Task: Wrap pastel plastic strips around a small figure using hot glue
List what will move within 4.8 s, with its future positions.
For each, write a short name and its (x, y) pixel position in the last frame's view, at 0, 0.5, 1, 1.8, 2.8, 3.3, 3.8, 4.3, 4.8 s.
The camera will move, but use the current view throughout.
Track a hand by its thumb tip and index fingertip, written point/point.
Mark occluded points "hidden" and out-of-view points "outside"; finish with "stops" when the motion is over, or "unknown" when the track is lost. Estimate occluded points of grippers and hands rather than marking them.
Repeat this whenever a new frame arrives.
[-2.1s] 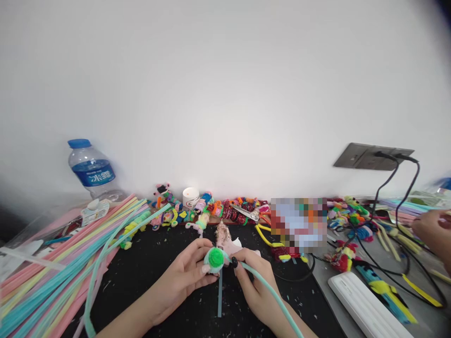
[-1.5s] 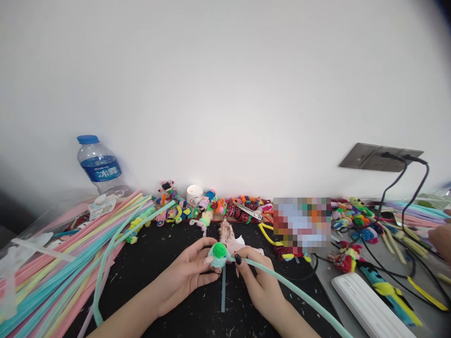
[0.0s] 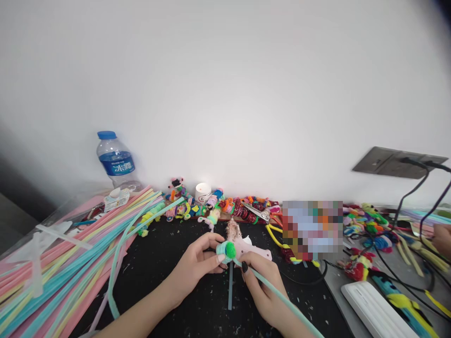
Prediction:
small green and mint pipe-cleaner figure: (227, 252) (225, 253) (226, 254) (228, 255) (230, 262) (230, 268) (229, 266) (222, 253) (223, 249)
long mint pipe-cleaner strip: (282, 298) (280, 297) (284, 298) (298, 298) (298, 264) (276, 239) (264, 224) (305, 285) (298, 256)
left hand: (224, 254)/(225, 243) (226, 257)/(221, 247) (227, 260)/(222, 252) (229, 265)/(228, 249) (227, 261)/(233, 256) (228, 267)/(235, 262) (230, 279)/(234, 261) (223, 261)/(224, 247) (223, 260)/(223, 239)
right hand: (245, 268)/(237, 273) (242, 269)/(238, 280) (241, 269)/(236, 280) (242, 268)/(236, 279) (242, 268)/(239, 278) (241, 265)/(242, 273) (242, 265)/(241, 271) (245, 267)/(244, 278) (249, 259)/(244, 263)

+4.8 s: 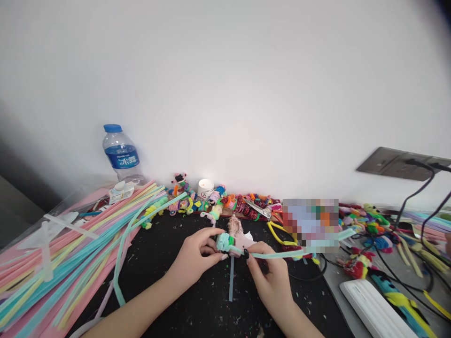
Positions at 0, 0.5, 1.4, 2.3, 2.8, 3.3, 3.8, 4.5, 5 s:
small green and mint pipe-cleaner figure: (225, 243) (229, 250) (228, 254) (221, 237) (214, 232) stops
long mint pipe-cleaner strip: (300, 253) (311, 276) (265, 304) (230, 289) (222, 285) stops
pale pink hot glue gun: (240, 238) (240, 238) (240, 238) (240, 240) (256, 237) (251, 251) stops
left hand: (225, 254)/(225, 234) (228, 259)/(230, 244) (226, 264)/(231, 252) (216, 245)/(220, 233) (211, 237)/(215, 227) (211, 237)/(214, 229) (212, 239)/(215, 231) stops
right hand: (251, 254)/(246, 257) (241, 256)/(242, 258) (240, 265)/(241, 280) (256, 255)/(249, 233) (256, 245)/(253, 234) (247, 259)/(251, 262) (246, 259)/(256, 265) (246, 256)/(260, 264) (247, 256)/(258, 262)

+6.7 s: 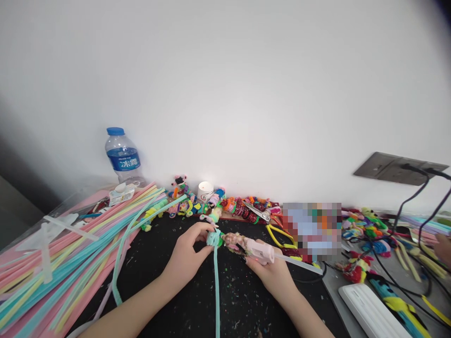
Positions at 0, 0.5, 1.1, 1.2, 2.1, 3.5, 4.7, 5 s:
small green and mint pipe-cleaner figure: (215, 239) (214, 240) (215, 241) (215, 240) (215, 240) (217, 240) (223, 252) (224, 255)
long mint pipe-cleaner strip: (217, 291) (217, 291) (217, 290) (216, 290) (217, 290) (221, 291) (294, 262) (298, 258)
pale pink hot glue gun: (252, 248) (252, 248) (252, 247) (252, 247) (253, 246) (237, 242) stops
left hand: (212, 243)/(216, 233) (212, 244)/(216, 234) (211, 243)/(215, 235) (211, 244)/(215, 235) (211, 244)/(216, 236) (217, 247)/(216, 235) (222, 259)/(226, 245) (223, 261)/(226, 249)
right hand: (247, 256)/(250, 260) (247, 256)/(247, 254) (248, 254)/(247, 254) (248, 255)/(247, 254) (248, 254)/(246, 252) (242, 260)/(233, 243) (244, 255)/(242, 261) (246, 253)/(244, 259)

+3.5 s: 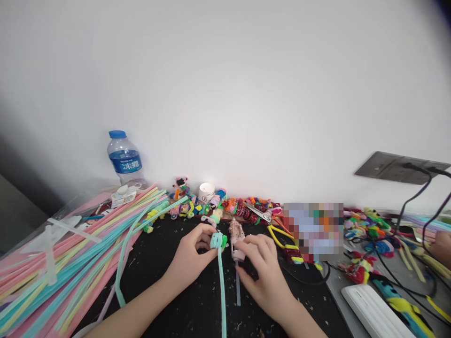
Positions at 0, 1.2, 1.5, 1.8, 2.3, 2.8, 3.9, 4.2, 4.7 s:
small green and mint pipe-cleaner figure: (219, 241) (225, 253) (226, 256) (227, 259) (228, 261) (230, 263) (231, 264) (232, 263) (234, 261)
long mint pipe-cleaner strip: (223, 293) (296, 263) (300, 259) (299, 260) (303, 262) (301, 262) (298, 256) (299, 255) (291, 252)
left hand: (219, 248)/(217, 236) (223, 260)/(228, 247) (225, 263)/(228, 250) (225, 265)/(228, 255) (226, 266)/(231, 261) (227, 267)/(234, 265) (228, 274)/(236, 262) (229, 271)/(236, 261) (228, 262)/(234, 251)
right hand: (244, 262)/(235, 244) (246, 257)/(244, 263) stops

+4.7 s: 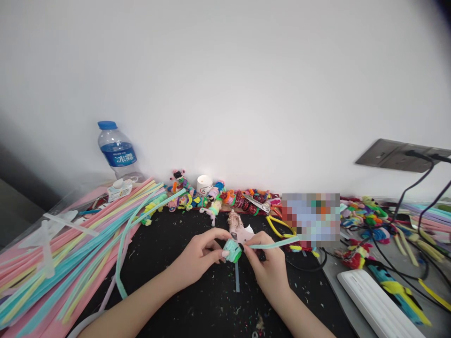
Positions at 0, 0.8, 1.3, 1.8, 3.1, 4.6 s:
long mint pipe-cleaner strip: (289, 241) (282, 242) (283, 242) (278, 224) (283, 243) (283, 244)
left hand: (227, 252)/(232, 241) (232, 264)/(231, 250) (230, 264)/(231, 251) (229, 264)/(231, 249) (227, 261)/(227, 247) (228, 246)/(227, 242)

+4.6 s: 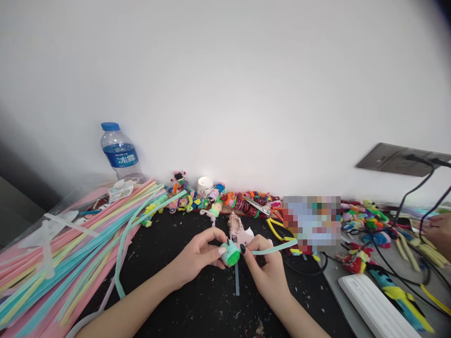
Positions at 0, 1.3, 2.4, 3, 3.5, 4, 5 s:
long mint pipe-cleaner strip: (283, 247) (283, 248) (285, 252) (288, 254) (288, 253) (286, 251) (287, 256)
left hand: (228, 248)/(228, 244) (231, 259)/(225, 251) (229, 252)/(226, 247) stops

